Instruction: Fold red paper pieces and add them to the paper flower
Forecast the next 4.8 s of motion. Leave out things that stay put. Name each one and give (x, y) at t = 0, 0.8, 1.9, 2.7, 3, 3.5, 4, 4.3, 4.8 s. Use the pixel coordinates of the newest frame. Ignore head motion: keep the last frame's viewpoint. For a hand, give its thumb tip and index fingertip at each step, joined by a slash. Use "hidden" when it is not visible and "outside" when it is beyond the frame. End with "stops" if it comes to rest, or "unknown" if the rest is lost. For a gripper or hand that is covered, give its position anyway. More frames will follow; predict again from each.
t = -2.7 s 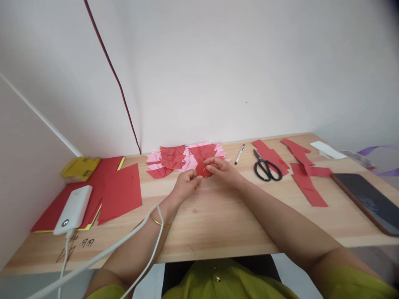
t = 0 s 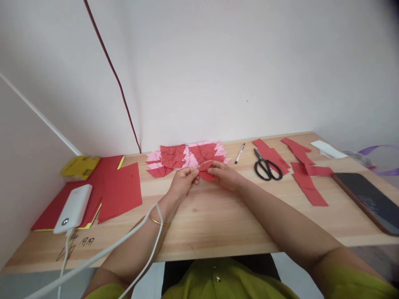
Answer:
right hand: (206, 170)/(202, 167) (205, 170)/(203, 172) (205, 170)/(208, 177) (204, 171)/(208, 177) (204, 172)/(205, 177) (205, 171)/(206, 178) (206, 174)/(206, 172) stops

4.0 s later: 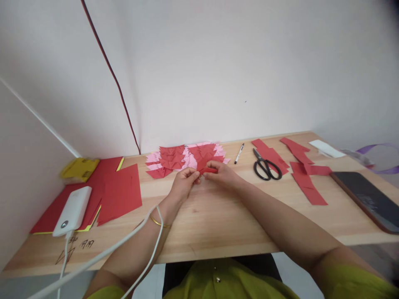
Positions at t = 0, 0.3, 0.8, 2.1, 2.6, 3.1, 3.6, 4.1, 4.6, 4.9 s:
left hand: (201, 173)/(199, 174) (202, 173)/(199, 176) (203, 174)/(199, 178) (204, 177)/(202, 177) (205, 177)/(205, 177) (206, 179)/(207, 179) (204, 176)/(202, 179) (203, 176)/(199, 182) stops

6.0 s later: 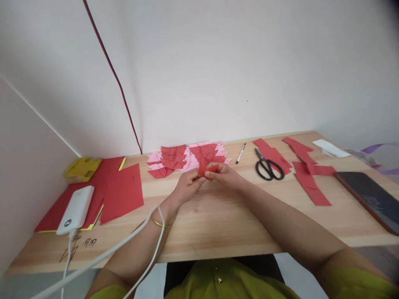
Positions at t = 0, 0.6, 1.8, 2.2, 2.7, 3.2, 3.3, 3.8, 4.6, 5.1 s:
left hand: (207, 178)/(210, 179) (204, 176)/(202, 181) (206, 178)/(201, 183) (205, 176)/(202, 182) (205, 176)/(208, 182) (203, 174)/(199, 175) (204, 175)/(200, 176) (204, 175)/(202, 177) stops
right hand: (206, 174)/(209, 178) (206, 169)/(207, 173) (204, 174)/(205, 176) (207, 169)/(206, 172) (209, 173)/(208, 173) (210, 164)/(209, 171) (207, 169)/(209, 173) (206, 171)/(206, 171) (208, 166)/(209, 174) (205, 172)/(207, 174)

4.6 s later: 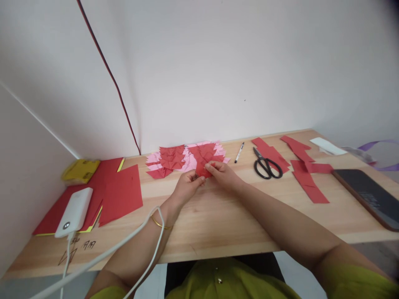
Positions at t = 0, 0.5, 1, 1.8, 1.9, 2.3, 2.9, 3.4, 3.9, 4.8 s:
right hand: (207, 165)/(207, 173) (204, 171)/(206, 173) (203, 171)/(206, 176) (202, 172)/(206, 176) (203, 171)/(207, 176) (205, 168)/(208, 173) (207, 166)/(208, 176) (203, 172)/(204, 175) (204, 170)/(205, 171) (203, 173)/(203, 173)

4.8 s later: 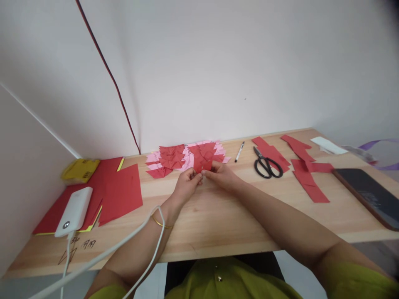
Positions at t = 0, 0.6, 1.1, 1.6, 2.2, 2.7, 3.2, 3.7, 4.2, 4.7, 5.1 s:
right hand: (203, 173)/(203, 172) (203, 171)/(204, 174) (203, 172)/(207, 176) (206, 165)/(205, 174) (207, 164)/(206, 174) (203, 171)/(203, 172) stops

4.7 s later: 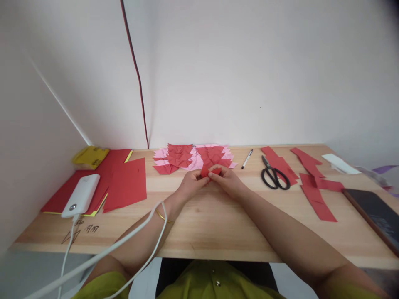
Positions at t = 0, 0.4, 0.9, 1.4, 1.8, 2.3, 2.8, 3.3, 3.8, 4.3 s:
left hand: (211, 178)/(210, 179) (210, 178)/(206, 181) (212, 180)/(209, 182) (209, 175)/(204, 179) (207, 173)/(206, 176) (206, 170)/(207, 173) (206, 174)/(204, 168) (210, 175)/(205, 177) stops
right hand: (210, 174)/(210, 173) (210, 174)/(212, 177) (209, 176)/(209, 176) (211, 173)/(211, 174) (211, 174)/(209, 173) (212, 172)/(212, 174) (214, 169)/(210, 164) (211, 173)/(212, 175) (217, 166)/(216, 162) (212, 179)/(207, 177)

